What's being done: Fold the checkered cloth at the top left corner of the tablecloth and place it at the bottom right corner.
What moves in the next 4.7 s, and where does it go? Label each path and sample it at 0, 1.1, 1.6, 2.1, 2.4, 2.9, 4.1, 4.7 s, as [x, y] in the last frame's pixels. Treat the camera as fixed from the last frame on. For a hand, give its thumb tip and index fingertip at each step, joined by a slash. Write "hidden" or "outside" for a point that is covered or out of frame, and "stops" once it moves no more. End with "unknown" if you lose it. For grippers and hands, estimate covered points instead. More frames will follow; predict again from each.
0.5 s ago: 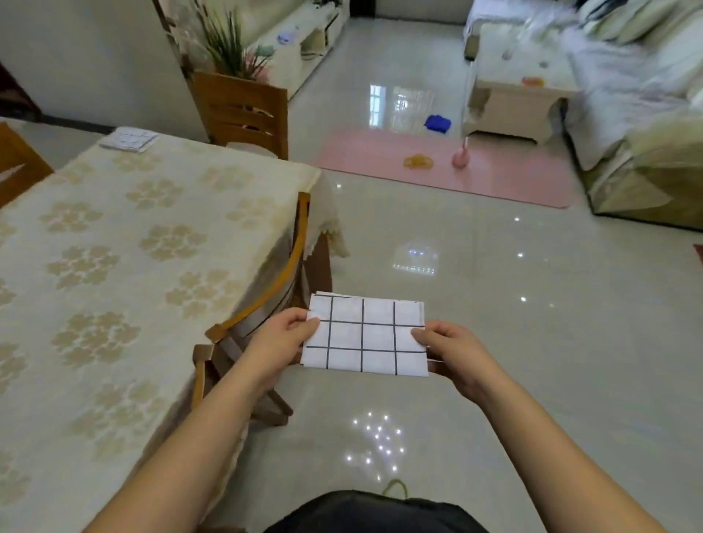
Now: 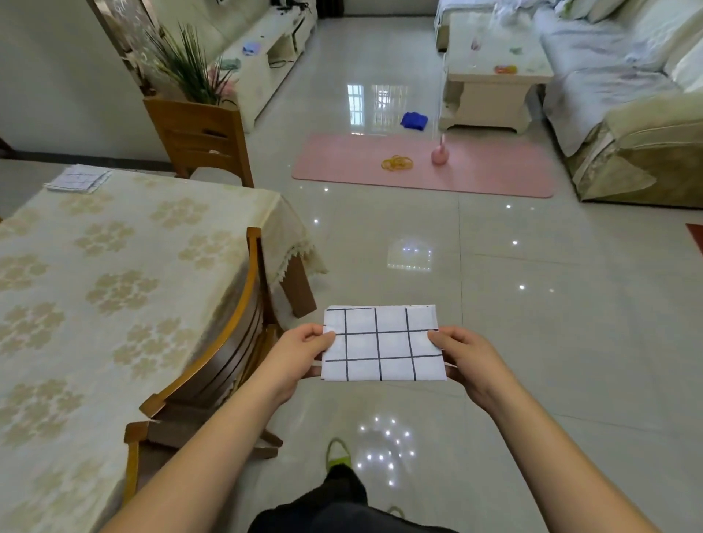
folded white checkered cloth: [381, 343] [360, 180] [352, 137] [313, 107] [296, 98] [278, 73] [186, 67] [147, 67]
left hand: [334, 334]/[337, 338] [331, 175]/[333, 181] [327, 133]/[328, 139] [290, 110]/[292, 116] [275, 99]/[276, 104] [259, 73]/[261, 79] [170, 70]/[173, 75] [139, 73]/[142, 74]
right hand: [430, 334]/[426, 338] [390, 171]/[387, 175] [376, 128]/[375, 131] [333, 94]/[333, 95] [314, 85]/[314, 87] [294, 65]/[294, 66] [195, 57]/[195, 60] [145, 58]/[147, 62]

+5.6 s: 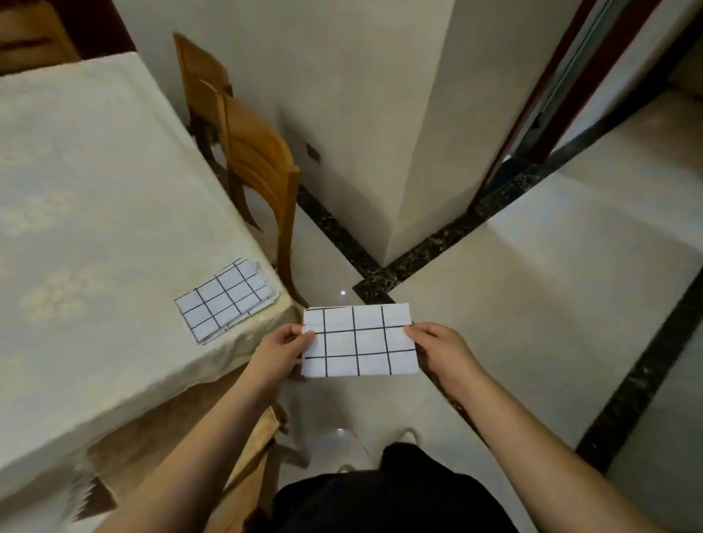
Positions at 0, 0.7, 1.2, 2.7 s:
folded white checkered cloth: [358, 341] [282, 290] [227, 291] [228, 300]
left hand: [314, 331]/[311, 339] [241, 301]/[244, 309] [183, 303]/[188, 311] [227, 305]/[209, 289]
right hand: [405, 330]/[402, 332] [312, 264]/[311, 268] [260, 267]/[259, 269] [236, 299]/[230, 278]

